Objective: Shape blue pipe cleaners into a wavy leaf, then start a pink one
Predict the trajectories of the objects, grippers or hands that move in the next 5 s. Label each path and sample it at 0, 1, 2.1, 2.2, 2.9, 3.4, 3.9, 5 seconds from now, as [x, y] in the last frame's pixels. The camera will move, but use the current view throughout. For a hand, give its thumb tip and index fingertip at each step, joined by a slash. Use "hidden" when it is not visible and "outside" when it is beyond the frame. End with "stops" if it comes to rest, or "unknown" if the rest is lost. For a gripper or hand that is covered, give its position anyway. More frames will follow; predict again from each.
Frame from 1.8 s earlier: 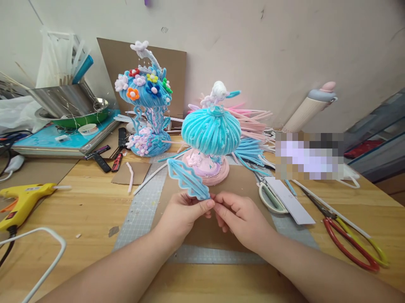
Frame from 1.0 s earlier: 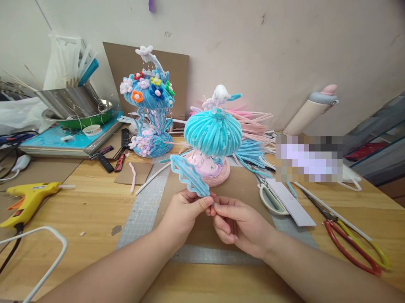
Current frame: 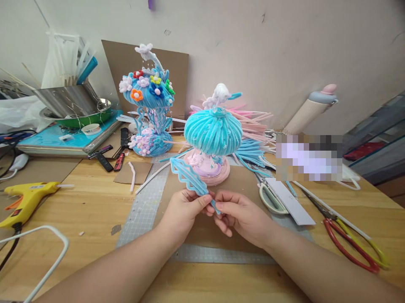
blue wavy pipe cleaner leaf: [190, 178] [184, 179] [198, 184] [195, 189] [194, 202] [197, 193] [199, 189] [202, 187]
left hand: [214, 196]/[215, 197] [216, 196]/[208, 201] [221, 205]/[218, 205] [222, 211]/[219, 208] [189, 181]/[185, 172] [184, 168]/[184, 169] [189, 173]/[186, 176] [188, 175]/[187, 180]
right hand: [215, 204]/[215, 211] [212, 203]/[213, 204] [213, 200]/[208, 195] [213, 200]/[208, 197] [206, 213]/[214, 208] [214, 199]/[217, 209] [211, 202]/[211, 209] [221, 193]/[221, 200]

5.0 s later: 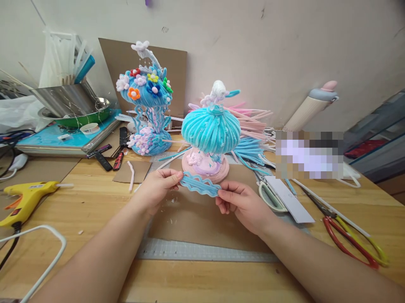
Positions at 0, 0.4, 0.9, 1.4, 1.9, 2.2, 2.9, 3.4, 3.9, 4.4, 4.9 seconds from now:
left hand: [186, 173]/[185, 179] [186, 173]/[185, 180] [202, 185]/[200, 187] [206, 192]/[206, 193] [207, 192]/[204, 189] [211, 198]/[210, 200] [212, 200]/[210, 202] [209, 199]/[210, 201] [212, 202]/[212, 206] [210, 197]/[209, 196] [209, 196]/[207, 193]
right hand: [218, 191]/[219, 199] [217, 192]/[219, 200] [208, 201]/[211, 206] [205, 203]/[207, 207] [211, 196]/[208, 199] [209, 197]/[207, 201] [206, 203]/[209, 205] [206, 203]/[204, 204] [210, 200]/[204, 202] [209, 201]/[210, 203] [207, 200]/[210, 205]

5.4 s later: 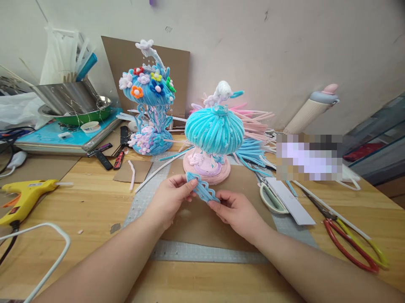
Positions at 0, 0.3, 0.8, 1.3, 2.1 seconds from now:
blue wavy pipe cleaner leaf: [202, 189] [202, 186] [201, 183] [198, 181] [195, 187]
left hand: [200, 181]/[200, 182] [194, 175]/[192, 176] [187, 172]/[186, 175] [203, 183]/[203, 185] [180, 167]/[175, 163]
right hand: [209, 202]/[215, 210] [212, 199]/[211, 202] [215, 192]/[219, 203] [210, 194]/[214, 206] [215, 193]/[215, 200]

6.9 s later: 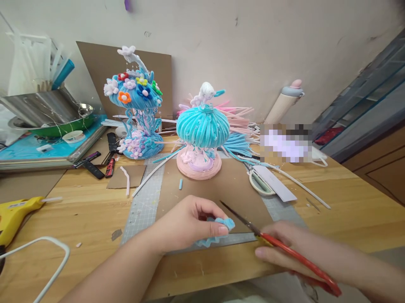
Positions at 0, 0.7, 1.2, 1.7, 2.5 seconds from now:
blue wavy pipe cleaner leaf: [214, 231] [198, 184] [181, 199] [184, 195] [184, 195]
red and yellow handled scissors: [273, 242] [258, 208] stops
left hand: [232, 231]/[231, 230] [185, 185]/[180, 184] [179, 215]/[173, 208] [181, 217]/[178, 203] [159, 219]/[162, 216]
right hand: [255, 248]/[280, 266] [266, 214]/[267, 210] [262, 175]/[258, 171] [248, 160]/[244, 160] [217, 118]/[215, 114]

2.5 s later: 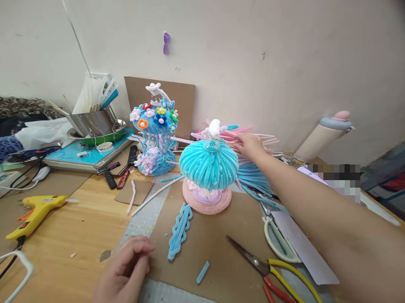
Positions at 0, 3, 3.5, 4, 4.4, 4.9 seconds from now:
blue wavy pipe cleaner leaf: [180, 230] [179, 228] [170, 255] [181, 282] [180, 273] outside
short blue pipe cleaner offcut: [202, 272] [202, 272] [202, 272] [202, 272] [203, 278] [173, 250]
small bunch of pink pipe cleaners: hidden [333, 81] [365, 267] [286, 260] [316, 291] [316, 291]
left hand: [148, 253]/[152, 250] [170, 270]/[180, 260] [167, 254]/[184, 237] [162, 274]/[172, 244] [164, 246]/[166, 247] [175, 269]/[174, 265]
right hand: [235, 145]/[234, 140] [359, 53]/[367, 51] [358, 299]/[341, 285] [281, 265]/[277, 258] [213, 281]/[210, 286] [177, 263]/[178, 263]

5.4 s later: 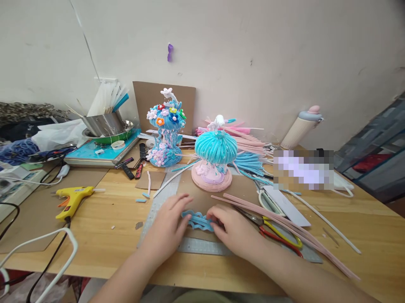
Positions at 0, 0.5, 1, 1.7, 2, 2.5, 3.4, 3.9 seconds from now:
blue wavy pipe cleaner leaf: [198, 221] [201, 214] [200, 212] [206, 211] [216, 200] [203, 220] [216, 200] [210, 218]
left hand: [188, 214]/[194, 200] [207, 241]/[210, 213] [192, 222]/[196, 201] [198, 220]/[201, 214] [207, 225]/[209, 221] [184, 212]/[190, 205] [206, 222]/[207, 225] [191, 217]/[196, 201]
right hand: [215, 224]/[209, 223] [218, 225]/[203, 210] [208, 244]/[204, 213] [218, 214]/[208, 208] [228, 201]/[223, 193] [225, 222]/[213, 222] [225, 206]/[223, 202] [228, 225]/[214, 214]

